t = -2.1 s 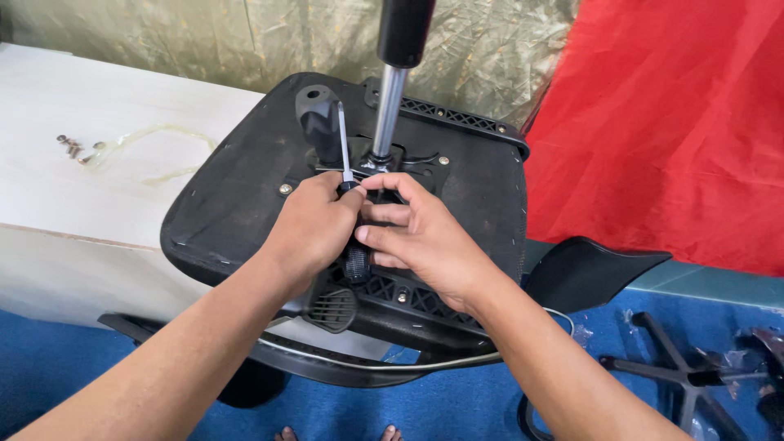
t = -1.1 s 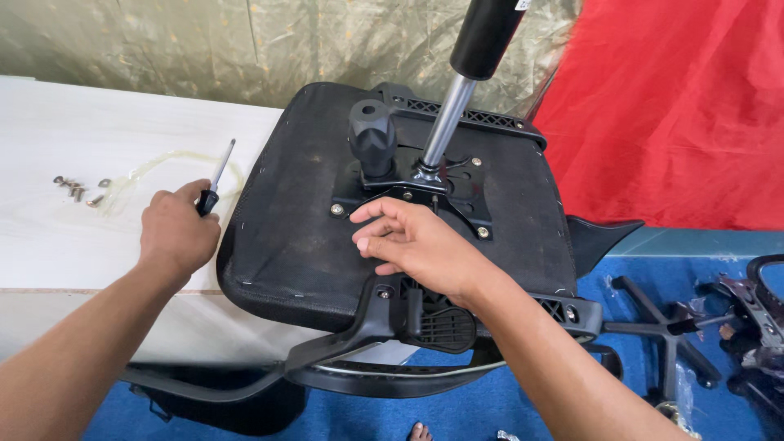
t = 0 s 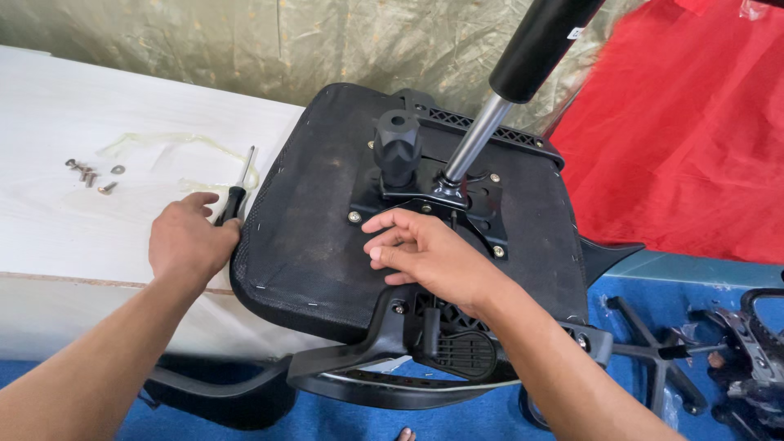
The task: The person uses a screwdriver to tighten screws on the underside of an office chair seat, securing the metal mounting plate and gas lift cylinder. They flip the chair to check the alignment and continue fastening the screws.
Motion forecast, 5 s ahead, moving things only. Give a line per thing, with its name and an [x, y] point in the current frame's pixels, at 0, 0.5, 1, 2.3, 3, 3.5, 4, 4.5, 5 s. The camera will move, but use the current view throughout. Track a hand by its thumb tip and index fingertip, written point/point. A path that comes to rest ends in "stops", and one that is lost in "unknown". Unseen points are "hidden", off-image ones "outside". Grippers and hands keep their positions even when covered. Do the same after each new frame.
black office chair with gas lift cylinder: [421, 220] [421, 220] [421, 220] [417, 220] [418, 219] [419, 220] [418, 218] [410, 217] [399, 220]
left hand: [234, 227]/[211, 201] [239, 224]/[220, 202] [269, 205]/[256, 189] [313, 243]/[245, 230] [313, 237]/[242, 229] [314, 238]/[245, 229] [314, 238]/[244, 232] [310, 240]/[248, 245] [223, 224]/[195, 207]
right hand: [374, 254]/[363, 238] [380, 255]/[367, 238] [451, 226]/[439, 219] [534, 286]/[563, 275] [539, 283]/[562, 274] [538, 286]/[557, 274] [542, 281]/[554, 273] [543, 263]/[539, 278] [538, 265]/[534, 276]

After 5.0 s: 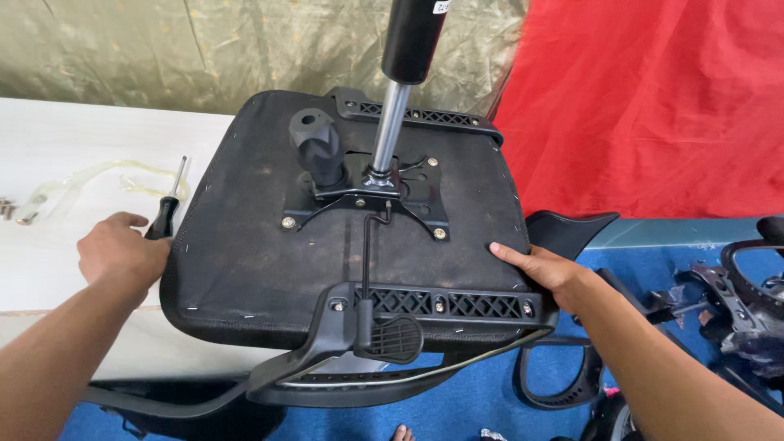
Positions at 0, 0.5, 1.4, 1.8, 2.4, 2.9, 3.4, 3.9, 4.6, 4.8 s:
black-handled screwdriver: [167, 209] [132, 204] [103, 201] stops
black office chair with gas lift cylinder: [360, 218] [362, 217] [349, 218] [354, 217] [365, 210] [397, 208] [422, 214] [435, 218] [406, 228] [392, 224]
left hand: [171, 242]/[141, 227] [138, 240]/[100, 223] [217, 238]/[174, 237] [223, 237]/[184, 238] [377, 182]/[331, 139] [410, 91]/[390, 74] [441, 98]/[426, 88] [479, 106]/[462, 88] [460, 103]/[441, 87] [458, 104]/[441, 82]
right hand: [492, 246]/[496, 258] [493, 245]/[501, 259] [483, 244]/[481, 257] [485, 245]/[485, 261] [497, 237]/[482, 257] [497, 230]/[478, 248] [520, 257]/[499, 265] [527, 290]/[500, 297] [562, 214]/[606, 189] [540, 231]/[553, 201]

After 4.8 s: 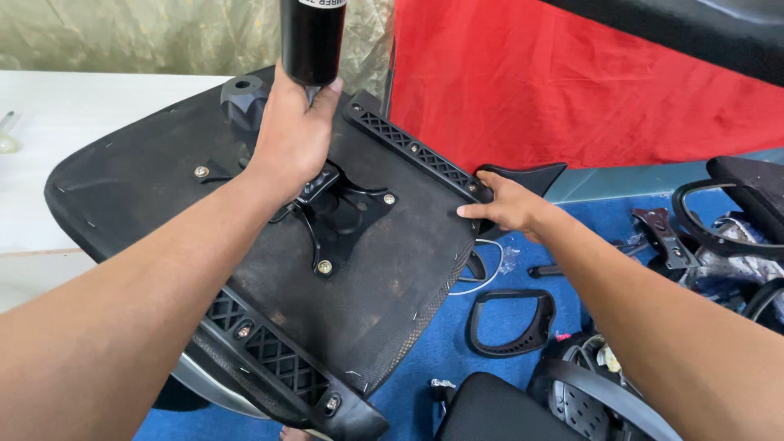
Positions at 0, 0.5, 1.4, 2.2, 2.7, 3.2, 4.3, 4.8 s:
black office chair with gas lift cylinder: [282, 227] [275, 226] [282, 212] [289, 211] [237, 189] [202, 185] [218, 191] [225, 182]
left hand: [336, 83]/[315, 54] [341, 85]/[325, 54] [326, 68]/[326, 54] [326, 64]/[329, 69] [298, 62]/[295, 59] [276, 45]/[271, 46] [303, 63]/[300, 42] [294, 52]/[297, 38]
right hand: [462, 214]/[481, 177] [459, 228]/[484, 213] [458, 269]/[502, 254] [422, 277]/[441, 297] [319, 289]/[343, 297] [274, 302]/[294, 309] [196, 298]/[210, 292] [203, 284]/[228, 288]

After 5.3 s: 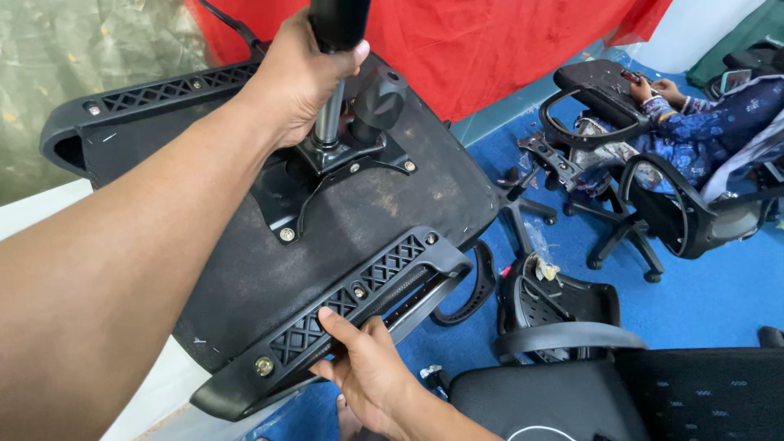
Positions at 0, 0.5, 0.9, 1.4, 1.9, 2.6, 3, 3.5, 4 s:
black office chair with gas lift cylinder: [316, 196] [331, 189] [329, 188] [331, 189] [328, 194] [333, 184] [370, 190] [381, 194] [353, 181]
left hand: [369, 52]/[359, 34] [374, 41]/[364, 32] [357, 31]/[347, 24] [349, 30]/[342, 23] [358, 43]/[347, 37] [364, 26]/[351, 25] [387, 41]/[371, 15] [397, 53]/[376, 7] [389, 45]/[356, 22]
right hand: [326, 309]/[328, 310] [327, 302]/[336, 298] [318, 305]/[334, 300] [326, 309]/[344, 294] [338, 315]/[349, 311] [461, 266]/[448, 266] [523, 206]/[504, 223] [527, 158]/[529, 156] [462, 162]/[472, 132]

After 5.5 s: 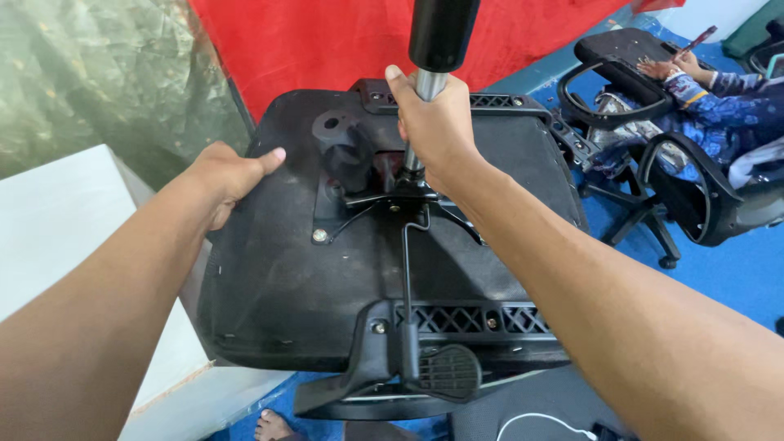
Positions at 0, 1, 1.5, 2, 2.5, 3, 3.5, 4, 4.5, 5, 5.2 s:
black office chair with gas lift cylinder: [394, 227] [394, 271] [395, 256] [414, 249] [430, 246] [442, 237] [435, 237] [417, 245] [443, 248] [449, 246] [461, 244]
left hand: [278, 160]/[257, 181] [227, 240]/[164, 223] [216, 254]/[152, 242] [218, 262]/[148, 252] [217, 263]/[142, 254] [221, 259]/[138, 249] [236, 258]/[176, 232] [280, 269]/[218, 252] [270, 285]/[148, 301] [264, 296]/[149, 314] [270, 294]/[170, 306]
right hand: [389, 69]/[404, 103] [359, 62]/[383, 93] [340, 84]/[369, 111] [337, 93]/[366, 117] [340, 93]/[371, 120] [337, 97]/[366, 125] [331, 127]/[344, 117] [413, 160]/[406, 115] [470, 193]/[457, 171] [463, 182]/[452, 159] [463, 179]/[454, 155]

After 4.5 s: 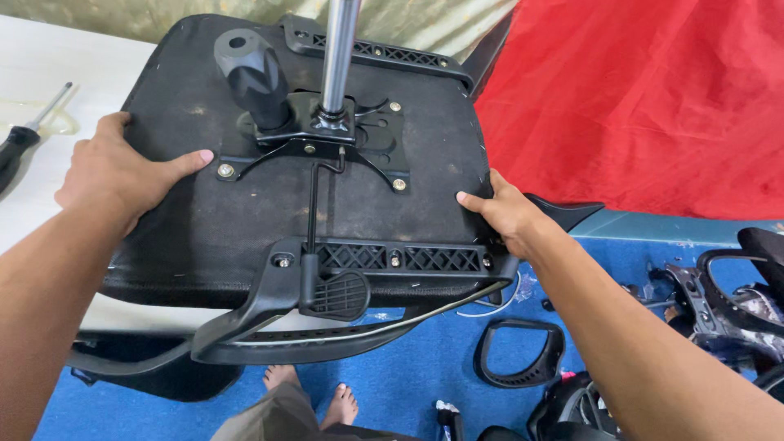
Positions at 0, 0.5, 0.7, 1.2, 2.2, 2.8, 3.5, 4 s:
black-handled screwdriver: [20, 140] [20, 140] [20, 140] [20, 140] [20, 140] [74, 148] [177, 107] [362, 139]
black office chair with gas lift cylinder: [309, 169] [316, 171] [319, 169] [316, 166] [301, 158] [289, 151] stops
left hand: [212, 168]/[118, 125] [201, 172]/[112, 133] [199, 168]/[122, 132] [196, 165]/[130, 131] [174, 161]/[97, 141] [77, 179]/[55, 143] [230, 137]/[214, 106] [331, 179]/[329, 157]
right hand: [457, 198]/[465, 177] [457, 184]/[466, 162] [457, 181]/[469, 159] [452, 184]/[469, 158] [469, 197]/[495, 197] [353, 197]/[361, 169] [363, 169]/[365, 148] [370, 183]/[374, 148]

